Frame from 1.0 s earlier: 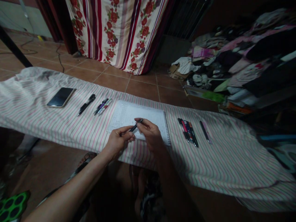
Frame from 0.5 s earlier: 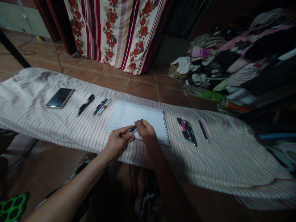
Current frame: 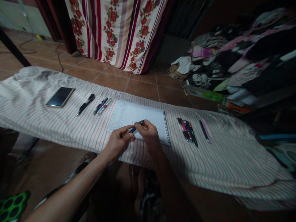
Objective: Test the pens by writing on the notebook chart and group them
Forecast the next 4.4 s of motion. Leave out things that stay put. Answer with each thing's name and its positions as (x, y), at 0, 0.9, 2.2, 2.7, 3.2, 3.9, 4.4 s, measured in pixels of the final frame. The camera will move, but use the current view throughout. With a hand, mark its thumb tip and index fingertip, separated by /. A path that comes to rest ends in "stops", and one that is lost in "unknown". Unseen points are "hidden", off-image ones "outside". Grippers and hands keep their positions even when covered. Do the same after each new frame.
black retractable pen: (135, 128) (134, 127) (134, 127) (134, 127) (133, 127) (124, 127) (129, 126)
left hand: (137, 134)/(136, 126) (136, 132)/(136, 126) (137, 133)/(137, 135) (137, 133)/(137, 135) (137, 132)/(137, 135) (125, 126)/(129, 125) (128, 123)/(131, 123)
right hand: (135, 123)/(138, 127) (136, 123)/(134, 122) (135, 123)/(133, 121) (135, 123)/(133, 122) (135, 122)/(133, 122) (137, 125)/(137, 118) (129, 131)/(126, 122)

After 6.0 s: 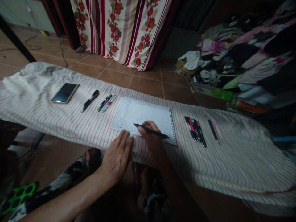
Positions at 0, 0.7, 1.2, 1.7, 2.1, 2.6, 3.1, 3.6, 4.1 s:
black retractable pen: (151, 131) (148, 123) (144, 124) (150, 122) (164, 119) (190, 129) (198, 129) (195, 130) (197, 128)
left hand: (128, 151)/(134, 139) (127, 142)/(131, 134) (126, 141)/(130, 134) (128, 140)/(131, 135) (127, 140)/(131, 134) (131, 143)/(137, 133) (132, 142)/(138, 137) stops
right hand: (139, 127)/(143, 126) (135, 122)/(137, 123) (132, 124)/(133, 125) (137, 121)/(138, 124) (151, 117)/(152, 116) (178, 128)/(178, 125) (193, 139)/(192, 137) (192, 138)/(195, 136) (194, 134)/(199, 133)

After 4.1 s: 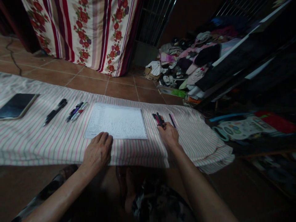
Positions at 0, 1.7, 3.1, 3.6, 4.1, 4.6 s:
left hand: (107, 146)/(113, 138) (107, 147)/(111, 137) (105, 139)/(108, 136) (57, 121)/(58, 118) (49, 124)/(54, 121) (55, 121)/(58, 121)
right hand: (159, 127)/(163, 125) (155, 124)/(162, 119) (137, 119)/(137, 115) (105, 133)/(104, 129) (107, 133)/(105, 130) (106, 131)/(104, 128)

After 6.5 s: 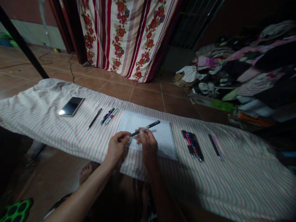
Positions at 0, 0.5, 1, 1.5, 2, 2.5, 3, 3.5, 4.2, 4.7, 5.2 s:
black pen with clear barrel section: (145, 128) (132, 130) (129, 130) (130, 133) (131, 134) (131, 135) (138, 136) (128, 137) (129, 139) stops
left hand: (130, 137)/(130, 134) (134, 134)/(135, 133) (129, 132)/(129, 131) (133, 134)/(131, 131) (135, 135)/(133, 132) (134, 134)/(132, 132) (127, 131)/(127, 130) (131, 140)/(134, 134) (133, 141)/(135, 139) stops
right hand: (141, 131)/(139, 130) (133, 138)/(134, 134) (145, 131)/(143, 129) (146, 131)/(144, 130) (146, 130)/(145, 133) (147, 131)/(145, 130) (152, 131)/(150, 130) (141, 131)/(140, 129) (141, 133)/(140, 134) stops

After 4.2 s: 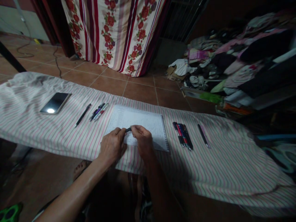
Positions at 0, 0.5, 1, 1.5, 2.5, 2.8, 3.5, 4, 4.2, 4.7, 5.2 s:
left hand: (123, 135)/(126, 133) (125, 135)/(126, 134) (125, 135)/(126, 134) (125, 135)/(126, 135) (126, 135)/(126, 134) (125, 136)/(126, 135) (126, 136)/(125, 135) (125, 136)/(124, 136) (125, 136)/(124, 136) (125, 137)/(124, 137) (126, 137)/(124, 139)
right hand: (132, 127)/(131, 128) (132, 126)/(132, 131) (133, 125)/(132, 130) (134, 126)/(132, 129) (134, 126)/(133, 127) (133, 128)/(132, 130) (135, 128)/(133, 127) (136, 127)/(134, 127) stops

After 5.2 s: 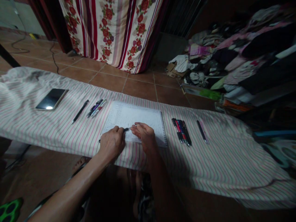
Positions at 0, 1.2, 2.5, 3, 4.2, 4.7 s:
right hand: (136, 124)/(135, 124) (136, 129)/(135, 126) (132, 129)/(128, 127) (133, 129)/(130, 128) (139, 127)/(136, 123) (134, 128)/(131, 123)

